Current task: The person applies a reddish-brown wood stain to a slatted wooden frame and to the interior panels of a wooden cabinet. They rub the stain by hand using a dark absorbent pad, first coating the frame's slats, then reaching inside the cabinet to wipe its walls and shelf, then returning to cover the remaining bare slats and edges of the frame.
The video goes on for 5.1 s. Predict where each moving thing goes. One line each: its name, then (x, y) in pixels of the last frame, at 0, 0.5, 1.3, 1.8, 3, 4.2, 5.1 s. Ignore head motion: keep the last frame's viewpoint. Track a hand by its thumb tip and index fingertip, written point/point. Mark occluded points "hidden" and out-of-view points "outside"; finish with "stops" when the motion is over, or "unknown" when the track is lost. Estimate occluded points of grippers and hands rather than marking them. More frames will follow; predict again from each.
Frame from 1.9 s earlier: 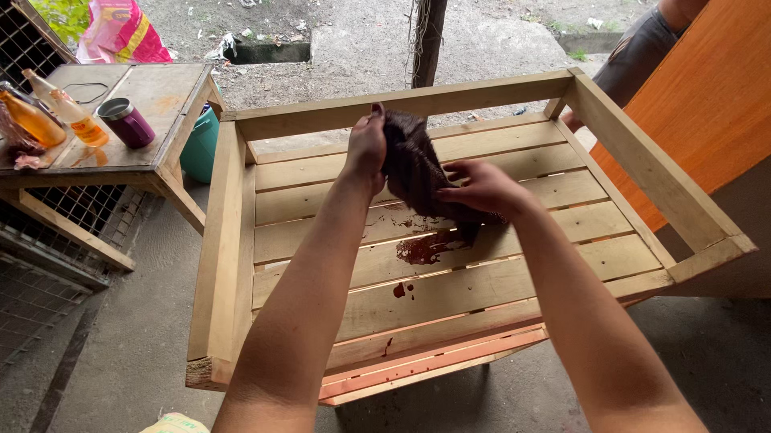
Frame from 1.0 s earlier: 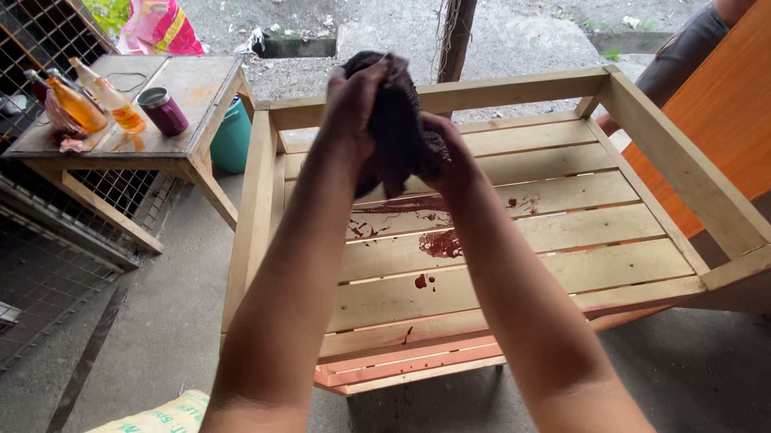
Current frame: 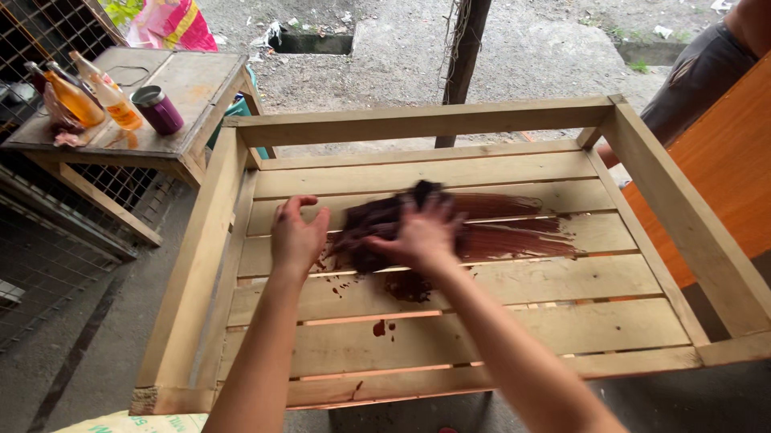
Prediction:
dark stain-soaked rag: (395, 229) (336, 209) (458, 186) (290, 173) (279, 166) (361, 168) (586, 167)
left hand: (324, 208)/(311, 200) (303, 205)/(294, 195) (291, 218)/(263, 198) (271, 207)/(247, 190) (249, 216)/(221, 186) (260, 201)/(242, 183) (265, 207)/(259, 195)
right hand: (366, 245)/(408, 189) (335, 219)/(322, 197) (427, 202)/(452, 149) (272, 201)/(269, 145) (251, 186)/(255, 152) (340, 163)/(341, 155) (562, 168)/(584, 167)

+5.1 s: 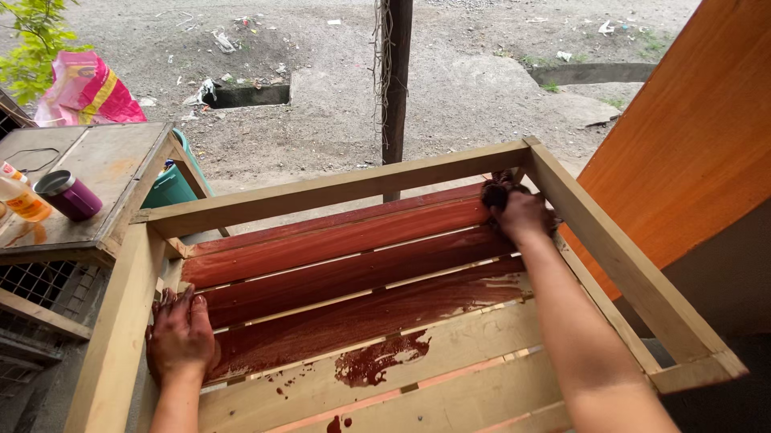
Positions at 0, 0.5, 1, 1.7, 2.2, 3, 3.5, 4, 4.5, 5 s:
dark stain-soaked rag: (511, 202) (337, 277) (516, 315) outside (743, 211) (614, 127) (586, 89) (588, 70) (620, 66) (655, 65)
left hand: (200, 299)/(193, 286) (249, 303)/(227, 276) (436, 320)/(409, 269) (766, 284)/(755, 222) (673, 217)/(653, 178) (580, 122)/(561, 96) (542, 94)/(530, 75) (561, 64)/(557, 47) (598, 62)/(602, 49) (643, 58)/(656, 48)
right hand: (490, 207)/(509, 202) (324, 294)/(327, 256) (490, 325)/(499, 276) outside (734, 207)/(743, 180) (604, 121)/(613, 106) (577, 91)/(587, 74) (580, 70)/(595, 57) (610, 66)/(629, 57) (646, 66)/(669, 57)

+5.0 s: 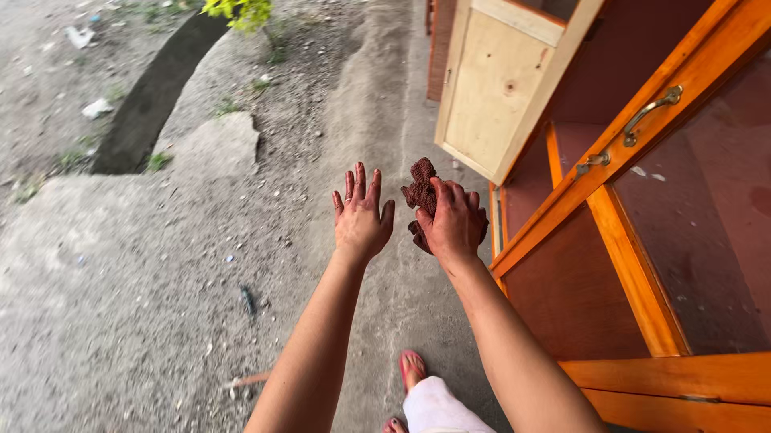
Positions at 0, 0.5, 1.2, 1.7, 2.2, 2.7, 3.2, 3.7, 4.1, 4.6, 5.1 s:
dark stain-soaked rag: (434, 204) (500, 130) (667, 125) (645, 181) (600, 202) (615, 182) (628, 209) (696, 262) (671, 242) (666, 184) (671, 181)
left hand: (393, 203)/(376, 169) (467, 131)/(464, 97) (582, 101)/(606, 76) (602, 135)/(634, 120) (595, 176)/(635, 167) (597, 156)/(635, 143) (623, 202)/(651, 197) (648, 228)/(668, 217) (624, 202)/(635, 188) (610, 173)/(623, 164) (620, 172)/(632, 165)
right hand: (420, 214)/(435, 180) (487, 134)/(509, 108) (666, 117)/(710, 112) (641, 175)/(679, 178) (595, 197)/(631, 208) (608, 175)/(648, 185) (620, 203)/(663, 212) (681, 256)/(729, 265) (661, 237)/(701, 245) (652, 178)/(685, 177) (658, 169)/(664, 172)

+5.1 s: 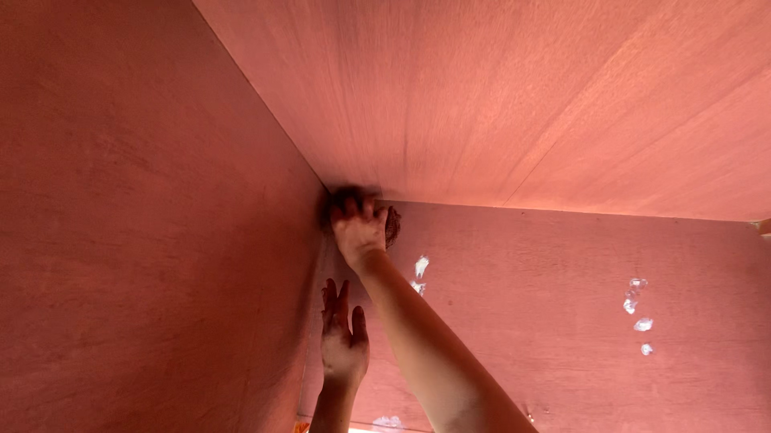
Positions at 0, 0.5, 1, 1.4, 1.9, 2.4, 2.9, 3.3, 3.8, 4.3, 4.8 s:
dark stain-soaked rag: (359, 214) (365, 215) (458, 232) (613, 247) (719, 261) (530, 285) (597, 301) (749, 327) (645, 305) (536, 299) (718, 318)
left hand: (358, 309)/(344, 282) (360, 288)/(352, 266) (413, 278)/(407, 255) (524, 283)/(515, 257) (567, 295)/(556, 268) (490, 290)/(482, 265) (517, 293)/(511, 266) (544, 299)/(536, 273) (510, 307)/(503, 281) (490, 306)/(483, 277) (523, 315)/(513, 286)
right hand: (340, 228)/(341, 216) (351, 232)/(342, 211) (448, 260)/(436, 216) (601, 262)/(602, 230) (704, 277)/(725, 247) (514, 291)/(530, 260) (587, 293)/(596, 267) (717, 311)/(740, 291) (605, 316)/(644, 290) (511, 308)/(531, 276) (668, 316)/(703, 295)

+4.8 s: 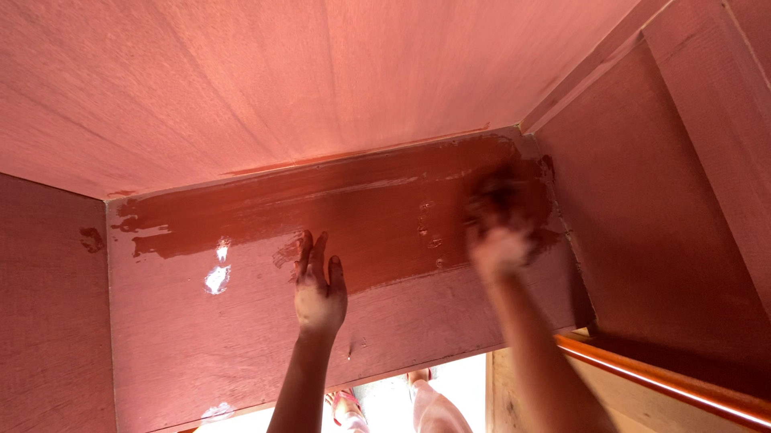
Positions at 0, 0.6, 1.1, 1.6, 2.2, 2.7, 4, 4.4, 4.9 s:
dark stain-soaked rag: (504, 210) (346, 251) (541, 238) (345, 295) (545, 271) (408, 296) (217, 329) (285, 291) (224, 252)
left hand: (333, 257)/(324, 233) (292, 267)/(283, 246) (347, 270)/(335, 244) (297, 315)/(285, 285) (355, 314)/(343, 284) (276, 332)/(264, 305) (134, 391)/(125, 362) (158, 382)/(141, 355) (154, 354)/(140, 325)
right hand: (471, 221)/(493, 195) (331, 255)/(333, 231) (526, 245)/(538, 218) (319, 315)/(316, 288) (534, 277)/(539, 252) (379, 310)/(390, 278) (212, 343)/(212, 307) (265, 312)/(268, 282) (228, 278)/(214, 236)

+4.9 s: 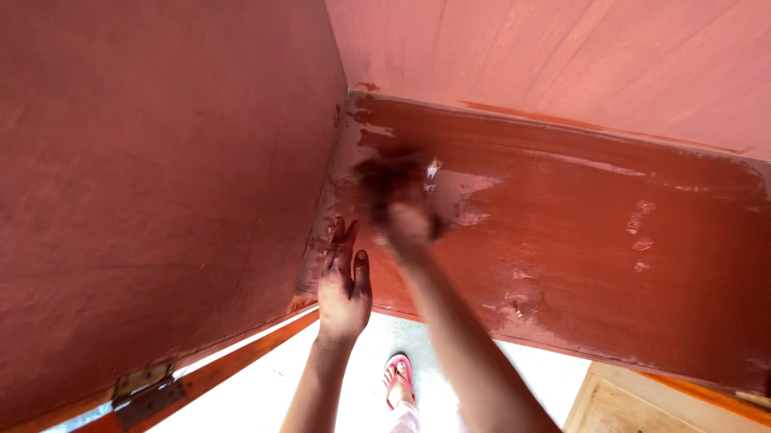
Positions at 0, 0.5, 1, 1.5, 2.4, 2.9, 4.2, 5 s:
dark stain-soaked rag: (395, 190) (487, 196) (421, 170) (470, 161) (506, 154) (375, 212) (363, 132) (666, 202)
left hand: (360, 252)/(353, 222) (370, 216)/(362, 191) (360, 199)/(351, 178) (367, 197)/(359, 175) (366, 187)/(357, 165) (363, 186)/(353, 163) (356, 199)/(345, 175) (434, 186)/(430, 164)
right hand: (388, 215)/(394, 172) (472, 207)/(476, 172) (419, 186)/(418, 156) (449, 174)/(463, 142) (485, 180)/(506, 140) (350, 227)/(346, 203) (350, 142)/(350, 111) (664, 197)/(670, 162)

